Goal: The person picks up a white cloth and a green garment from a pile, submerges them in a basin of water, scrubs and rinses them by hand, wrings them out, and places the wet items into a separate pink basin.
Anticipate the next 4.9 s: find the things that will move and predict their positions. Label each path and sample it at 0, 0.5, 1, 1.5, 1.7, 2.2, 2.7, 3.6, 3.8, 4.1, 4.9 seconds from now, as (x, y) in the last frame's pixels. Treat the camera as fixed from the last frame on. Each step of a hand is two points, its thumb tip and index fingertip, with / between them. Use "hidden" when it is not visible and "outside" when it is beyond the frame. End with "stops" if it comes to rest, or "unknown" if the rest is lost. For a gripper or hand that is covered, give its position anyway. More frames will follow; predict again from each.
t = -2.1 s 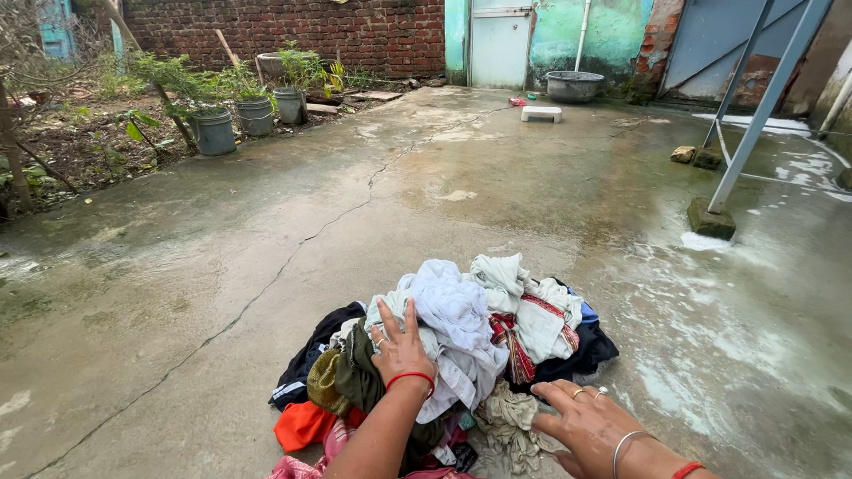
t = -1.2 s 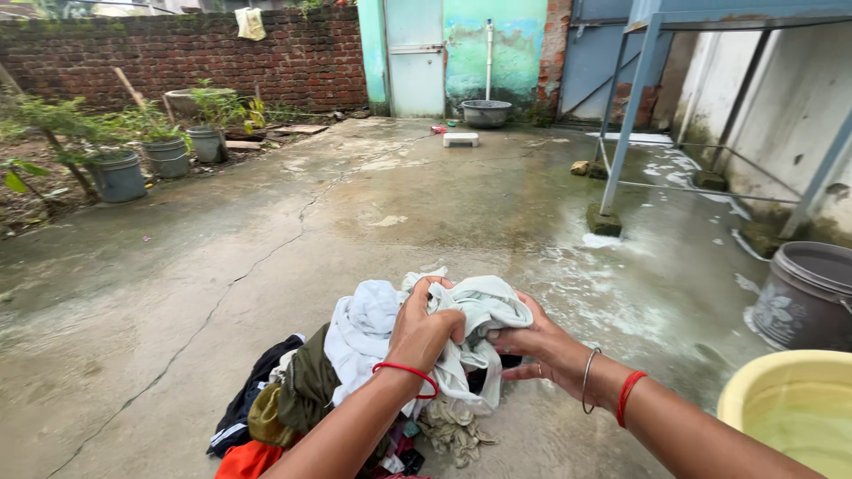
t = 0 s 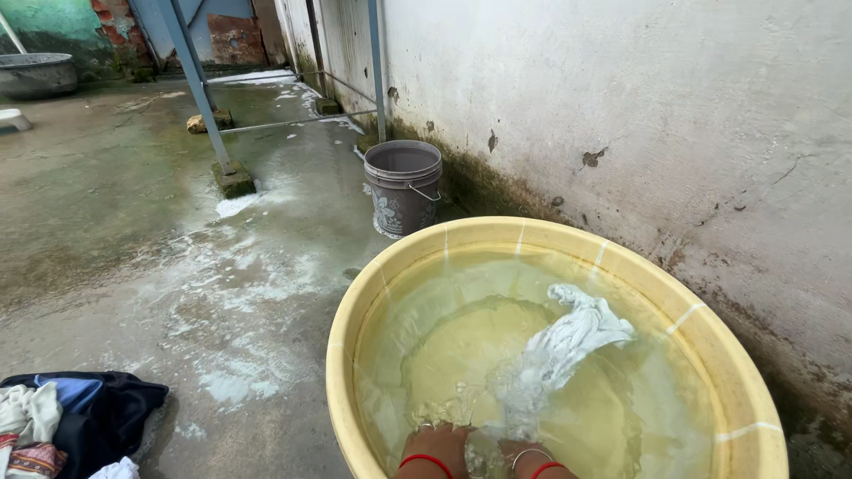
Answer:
pale green garment: (556, 349) (500, 344) (500, 369) (472, 363) (439, 380) (439, 382) (518, 374) (471, 392) (468, 401) (449, 405) (481, 405)
left hand: (464, 466)/(469, 441) (465, 386)/(439, 379) (486, 435)/(489, 387) (451, 392)/(443, 354) (454, 409)/(448, 400) (484, 430)/(482, 398) (489, 351)/(528, 398) (464, 393)/(465, 365) (453, 371)/(441, 316) (425, 441)/(419, 385) (463, 446)/(472, 398)
right hand: (493, 461)/(507, 443) (535, 254)/(538, 264) (532, 406)/(537, 382) (509, 420)/(507, 399) (504, 416)/(504, 386) (526, 452)/(512, 420) (546, 315)/(546, 299) (467, 419)/(464, 376) (476, 366)/(472, 334) (489, 420)/(489, 418) (499, 439)/(476, 398)

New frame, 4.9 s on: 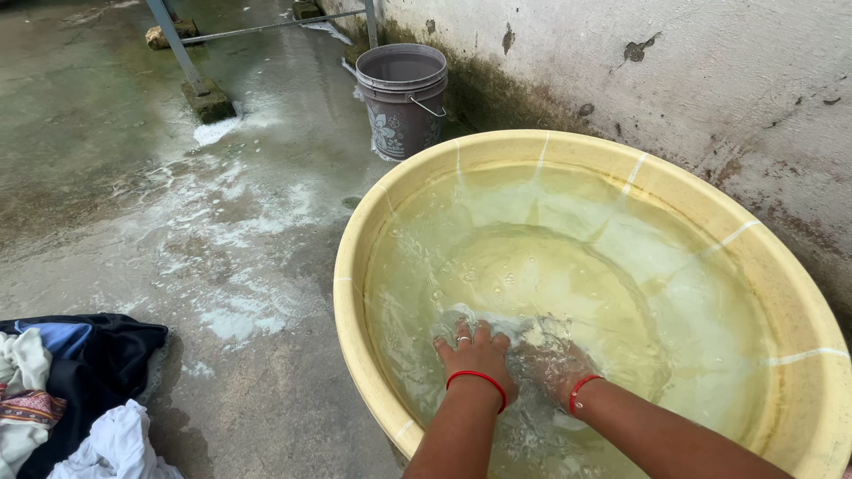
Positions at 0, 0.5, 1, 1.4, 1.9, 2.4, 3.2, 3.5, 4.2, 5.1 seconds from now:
pale green garment: (513, 349) (536, 372) (525, 380) (523, 303) (510, 339) (548, 342) (567, 300) (605, 299) (437, 333) outside
left hand: (496, 396)/(503, 342) (493, 374)/(498, 321) (488, 379)/(488, 327) (464, 346)/(453, 297) (487, 376)/(485, 340) (491, 362)/(499, 298) (591, 356)/(508, 270) (529, 334)/(506, 303) (503, 421)/(496, 350) outside/(576, 280)
right hand: (527, 379)/(503, 338) (549, 382)/(521, 344) (520, 383)/(500, 356) (554, 262)/(532, 245) (516, 373)/(496, 354) (543, 386)/(518, 361) (644, 261)/(619, 161) (693, 285)/(670, 219) (542, 387)/(524, 365) outside/(530, 378)

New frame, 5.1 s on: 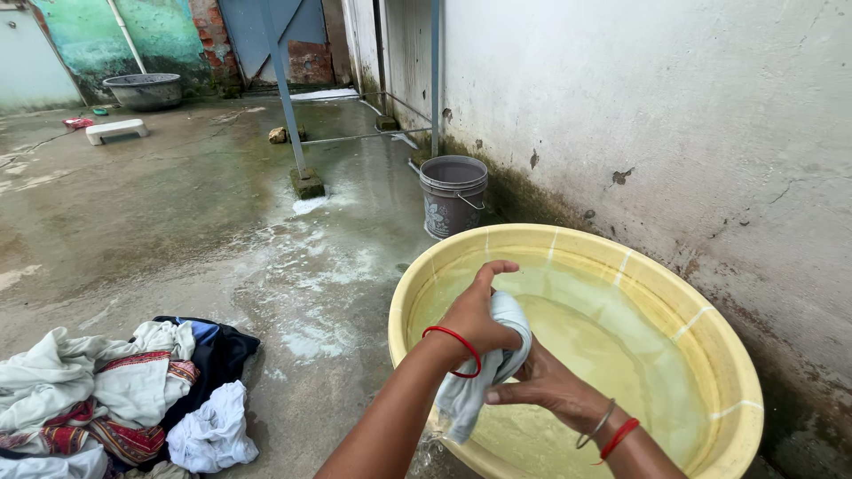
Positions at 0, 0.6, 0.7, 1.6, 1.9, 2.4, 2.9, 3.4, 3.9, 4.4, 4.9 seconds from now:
pale green garment: (490, 353) (481, 383) (462, 397) (511, 343) (500, 365) (501, 338) (562, 373) (568, 379) (623, 358) (714, 424) outside
left hand: (512, 343)/(507, 270) (441, 328)/(428, 300) (423, 326)/(453, 300) (494, 286)/(475, 291) (492, 303)/(501, 251) (506, 304)/(493, 286) (532, 298)/(526, 265) (594, 344)/(594, 333) (653, 330)/(640, 304) (770, 401)/(748, 370) (811, 472)/(773, 429)
right hand: (492, 400)/(493, 319) (483, 360)/(429, 368) (466, 390)/(404, 401) (497, 358)/(503, 345) (502, 380)/(474, 378) (493, 371)/(518, 344) (563, 368)/(536, 372) (535, 420)/(549, 422) (593, 394)/(628, 368) (662, 449)/(704, 414) outside

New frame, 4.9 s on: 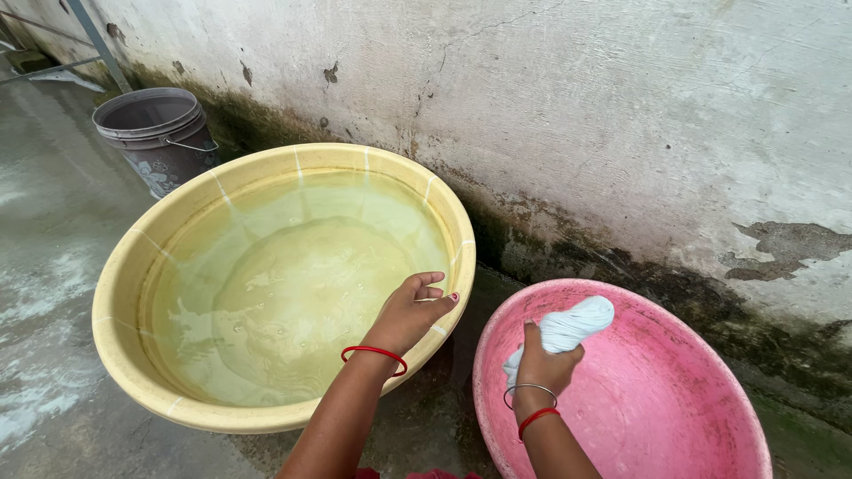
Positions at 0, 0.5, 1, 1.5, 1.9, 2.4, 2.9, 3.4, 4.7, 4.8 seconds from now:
pale green garment: (562, 330) (546, 390) (546, 390) (546, 390) (546, 390) hidden hidden hidden hidden hidden
left hand: (460, 301)/(444, 275) (427, 303)/(422, 289) (379, 315)/(374, 297) (344, 322)/(335, 303) (280, 335)/(269, 307) outside outside outside outside outside
right hand: (529, 325)/(563, 338) (495, 329)/(521, 316) (379, 318)/(375, 303) (338, 329)/(326, 319) (278, 338)/(259, 329) outside outside outside outside outside

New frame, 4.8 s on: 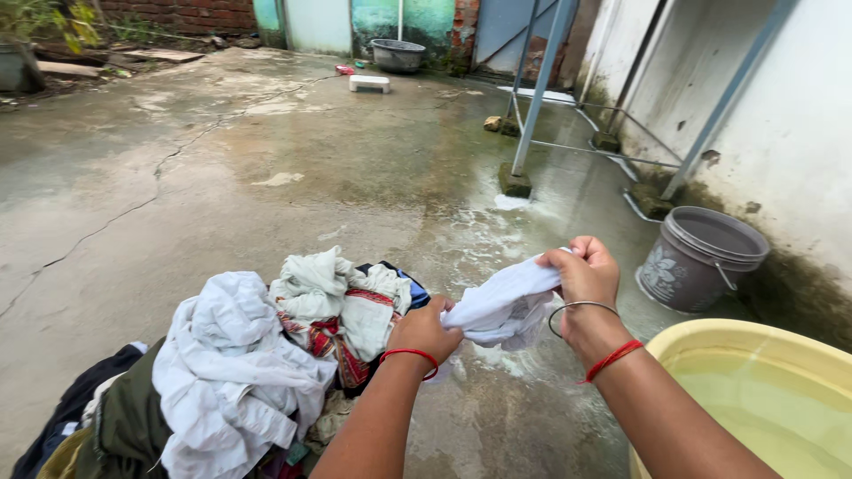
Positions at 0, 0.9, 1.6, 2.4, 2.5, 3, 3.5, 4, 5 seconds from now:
small white cloth: (506, 301) outside outside outside outside outside outside outside outside
left hand: (459, 332)/(450, 306) (743, 465)/(763, 456) outside (757, 442)/(731, 430) (762, 465)/(742, 445) outside outside outside outside/(846, 431)
right hand: (546, 257)/(574, 253) outside outside outside outside outside outside outside outside

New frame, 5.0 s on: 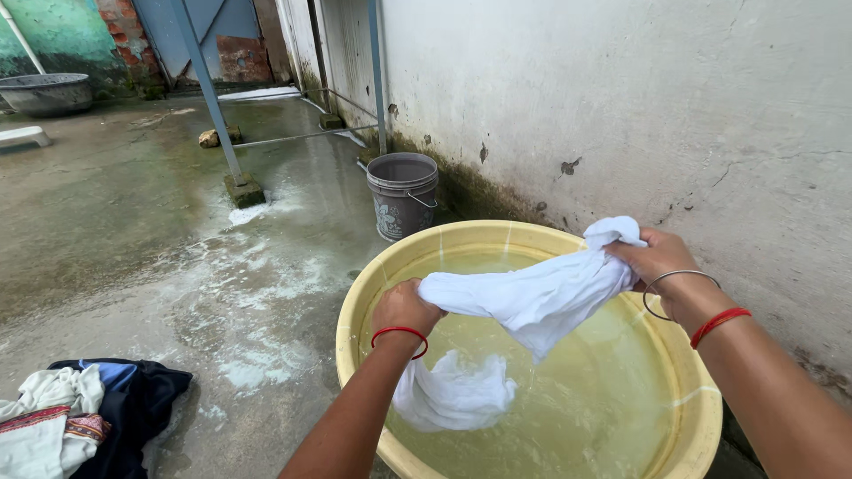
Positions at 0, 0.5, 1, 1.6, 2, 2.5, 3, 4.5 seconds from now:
small white cloth: (513, 303) (434, 382) (456, 367) (447, 397) (470, 374) (465, 387) (505, 374) (482, 369)
left hand: (451, 302)/(430, 295) (459, 377)/(452, 373) (477, 355)/(478, 339) (477, 431)/(479, 417) (488, 356)/(493, 335) (463, 356)/(476, 321) (469, 383)/(454, 350) (509, 417)/(510, 354)
right hand: (608, 244)/(608, 246) (481, 385)/(486, 370) (491, 355)/(490, 321) (503, 427)/(499, 405) (498, 358)/(495, 323) (517, 409)/(513, 383) (529, 373)/(537, 353) (522, 385)/(526, 365)

